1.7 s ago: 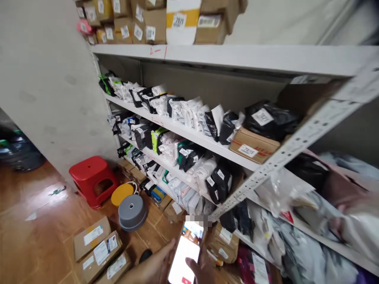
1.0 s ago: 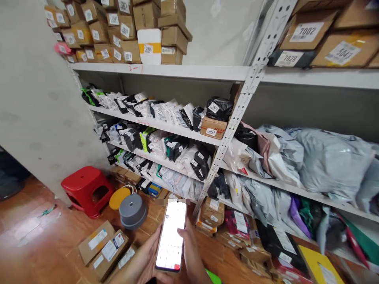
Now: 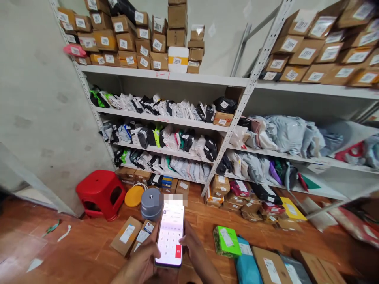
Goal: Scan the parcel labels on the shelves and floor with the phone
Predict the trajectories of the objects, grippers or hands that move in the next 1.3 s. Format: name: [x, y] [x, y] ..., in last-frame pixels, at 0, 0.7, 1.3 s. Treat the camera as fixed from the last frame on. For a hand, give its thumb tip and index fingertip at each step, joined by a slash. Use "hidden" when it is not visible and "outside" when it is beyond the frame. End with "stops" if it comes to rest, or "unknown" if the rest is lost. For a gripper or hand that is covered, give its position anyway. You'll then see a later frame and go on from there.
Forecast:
smartphone with lit screen: [171, 232] [213, 261] [244, 269]
left hand: [161, 254]/[166, 217] outside/[202, 237] outside/[232, 244]
right hand: [181, 243]/[171, 221] [229, 276]/[212, 247] outside/[241, 250]

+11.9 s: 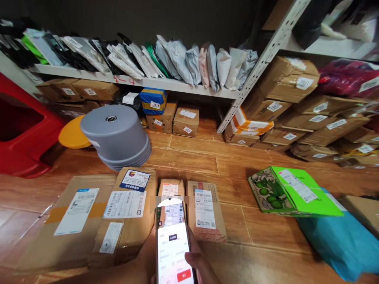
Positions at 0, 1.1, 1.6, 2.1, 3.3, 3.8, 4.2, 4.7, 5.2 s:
smartphone with lit screen: [174, 246] [175, 248] [177, 253] [197, 253] hidden [208, 245] [211, 247] [212, 249] [215, 254]
right hand: [185, 257]/[172, 217] [187, 261]/[172, 226] outside/[173, 229] outside/[196, 230] unknown

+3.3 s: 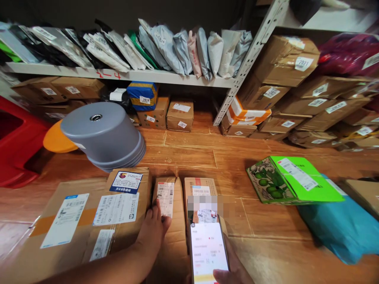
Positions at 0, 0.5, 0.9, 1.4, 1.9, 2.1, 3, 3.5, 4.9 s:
smartphone with lit screen: hidden [205, 248] [209, 249] [210, 252] [212, 258] [213, 260] [214, 267] [212, 271] [217, 273]
left hand: [157, 236]/[164, 219] [158, 225]/[167, 205] [152, 241]/[166, 207] [150, 237]/[164, 206] [149, 242]/[165, 206] [149, 240]/[165, 208] [151, 237]/[164, 207] [148, 243]/[164, 208] [155, 237]/[164, 209]

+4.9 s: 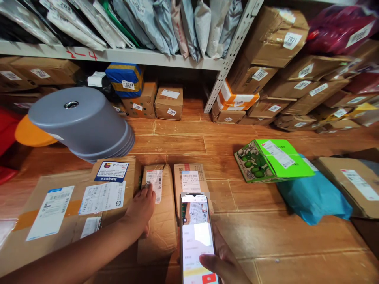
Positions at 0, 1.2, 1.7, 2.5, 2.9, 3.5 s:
smartphone with lit screen: [198, 242] [199, 255] [199, 240] [196, 192] stops
left hand: [144, 219]/[153, 194] [140, 236]/[152, 190] [150, 226]/[152, 191] [145, 180]/[146, 181] [149, 180]/[146, 179] [146, 190]/[152, 188]
right hand: [201, 257]/[194, 212] [206, 275]/[194, 227] [206, 252]/[197, 217] [169, 214]/[161, 193] [163, 194]/[159, 184] [157, 196]/[155, 189]

